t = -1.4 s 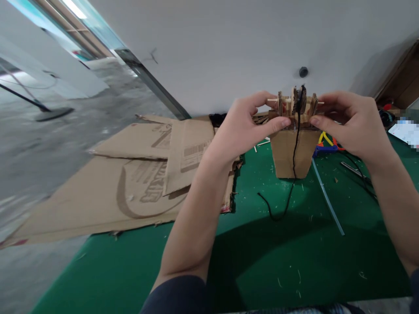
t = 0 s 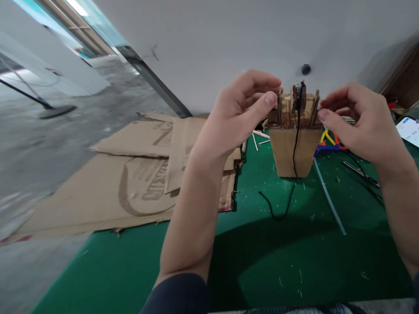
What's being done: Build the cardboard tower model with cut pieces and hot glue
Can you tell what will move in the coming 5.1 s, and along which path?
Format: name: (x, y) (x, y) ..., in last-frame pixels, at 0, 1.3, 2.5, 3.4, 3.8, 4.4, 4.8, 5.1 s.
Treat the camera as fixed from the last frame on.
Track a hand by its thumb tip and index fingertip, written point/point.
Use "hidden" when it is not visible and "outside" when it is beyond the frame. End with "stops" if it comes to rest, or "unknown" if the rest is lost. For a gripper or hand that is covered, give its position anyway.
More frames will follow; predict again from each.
cardboard tower model with pulley and black string: (295, 139) (296, 140) (298, 139) (299, 131) (275, 130) (269, 138) (263, 138) (263, 138)
blue hot glue gun: (325, 148) (325, 148) (325, 148) (325, 148) (319, 148) (345, 118) (336, 119) (332, 119)
left hand: (282, 96)/(281, 90) (293, 109)/(282, 94) (303, 138)/(299, 95) (296, 138)/(285, 99) (292, 130)/(276, 95) (277, 113)/(265, 104) (264, 104)/(254, 104) (266, 106)/(254, 105)
right hand: (316, 113)/(317, 109) (313, 112)/(319, 94) (313, 111)/(318, 95) (356, 94)/(341, 87) (329, 149)/(323, 145) (336, 128)/(340, 125) (317, 137)/(325, 143) (312, 137)/(321, 143)

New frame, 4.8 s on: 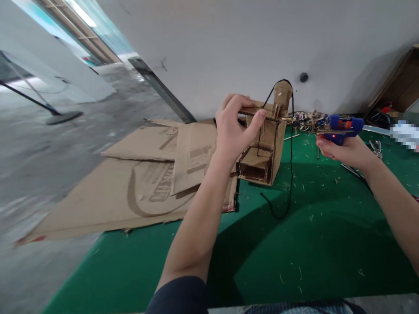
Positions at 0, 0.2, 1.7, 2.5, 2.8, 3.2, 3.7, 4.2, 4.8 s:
blue hot glue gun: (331, 125) (327, 124) (328, 130) (328, 130) (330, 129) (354, 116) (330, 129) (327, 135) (342, 124)
left hand: (265, 112)/(255, 112) (266, 114)/(256, 113) (267, 115)/(260, 111) (267, 115)/(257, 112) (263, 116)/(257, 106) (261, 117)/(261, 115) (258, 116)/(258, 113) (257, 117)/(258, 114) (257, 119)/(259, 116)
right hand: (313, 141)/(321, 146) (309, 141)/(318, 146) (309, 146)/(325, 151) (310, 144)/(328, 151) (312, 142)/(325, 149) (331, 134)/(339, 139) (316, 139)/(323, 138) (314, 145)/(330, 147) (321, 139)/(334, 144)

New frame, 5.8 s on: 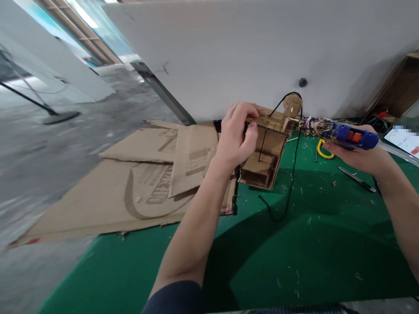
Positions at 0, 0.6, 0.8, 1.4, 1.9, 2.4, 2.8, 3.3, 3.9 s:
cardboard tower model with pulley and black string: (266, 146) (266, 146) (266, 146) (268, 145) (279, 149) (282, 151) stops
blue hot glue gun: (339, 133) (333, 140) (331, 141) (338, 131) (334, 127) (336, 127) (338, 126) stops
left hand: (255, 126)/(259, 122) (255, 123)/(258, 120) (255, 121)/(257, 120) (260, 123)/(260, 118) (279, 134)/(273, 127) (287, 139)/(279, 131) stops
right hand: (318, 146)/(333, 149) (318, 151)/(337, 153) (317, 152)/(338, 153) (320, 145)/(325, 141) (323, 140)/(329, 140) (328, 141)/(335, 143) (328, 139)/(335, 143) (334, 139)/(348, 146) (333, 138)/(341, 142)

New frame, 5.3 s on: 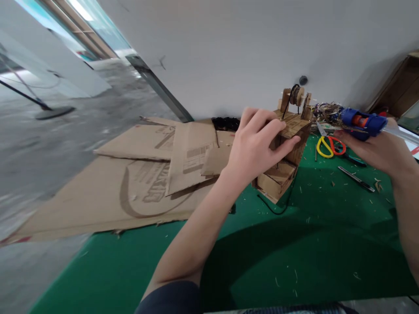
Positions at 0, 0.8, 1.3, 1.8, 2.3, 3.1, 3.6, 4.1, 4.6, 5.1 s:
blue hot glue gun: (349, 118) (352, 113) (347, 117) (342, 122) (339, 126) (361, 109) (361, 109) (361, 109) (361, 110) (366, 108)
left hand: (291, 139)/(283, 133) (296, 141)/(286, 136) (294, 138)/(283, 135) (293, 138)/(282, 133) (293, 138)/(283, 134) (286, 139)/(281, 135) (285, 140)/(280, 136) (284, 139)/(279, 136) (284, 140)/(274, 136) (283, 139)/(271, 135)
right hand: (335, 132)/(342, 137) (335, 126)/(345, 134) (334, 129)/(346, 138) (331, 135)/(340, 142) (329, 139)/(336, 142) (339, 125)/(347, 134) (339, 126)/(346, 134) (338, 125)/(347, 133) (339, 126)/(345, 131) (343, 125)/(344, 127)

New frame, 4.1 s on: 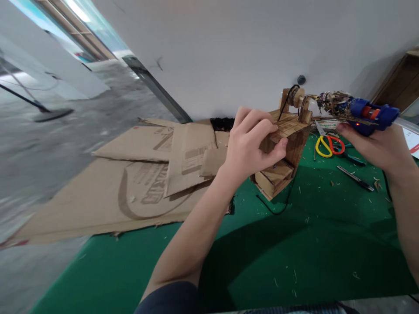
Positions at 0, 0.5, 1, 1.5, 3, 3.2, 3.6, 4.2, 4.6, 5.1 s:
cardboard tower model with pulley and black string: (282, 148) (282, 148) (280, 146) (273, 141) stops
blue hot glue gun: (357, 109) (358, 109) (363, 108) (371, 101) (335, 133) (335, 133) (333, 135) (332, 138) (330, 141) (339, 136)
left hand: (281, 139)/(276, 136) (281, 141)/(271, 136) (280, 140)/(268, 136) (249, 125)/(253, 123) (232, 117)/(246, 123) (233, 117)/(246, 123) (232, 116)/(245, 123) (233, 117)/(246, 123) (232, 113)/(246, 123) (231, 113)/(246, 123)
right hand: (335, 125)/(345, 133) (336, 126)/(342, 131) (340, 125)/(341, 127) (341, 126)/(341, 121) (308, 148)/(323, 147) (308, 148)/(322, 147) (309, 149)/(326, 151) (310, 151)/(330, 152) (311, 153)/(333, 153) (316, 151)/(327, 150)

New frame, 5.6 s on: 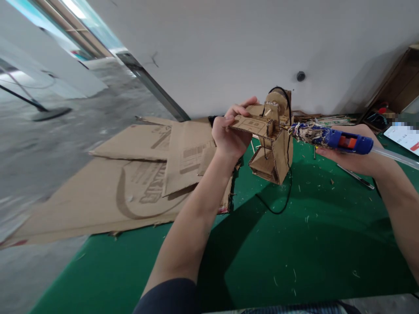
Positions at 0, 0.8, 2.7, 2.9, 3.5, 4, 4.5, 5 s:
cardboard tower model with pulley and black string: (270, 140) (270, 140) (265, 145) stops
blue hot glue gun: (331, 138) (337, 132) hidden (349, 133) (337, 138) (336, 136) (332, 140) (328, 144)
left hand: (228, 110)/(244, 120) (228, 109)/(244, 120) (216, 109)/(252, 110) (217, 111)/(251, 113) (215, 107)/(252, 113) (219, 108)/(251, 111) (222, 110)/(253, 111) (218, 110)/(253, 110)

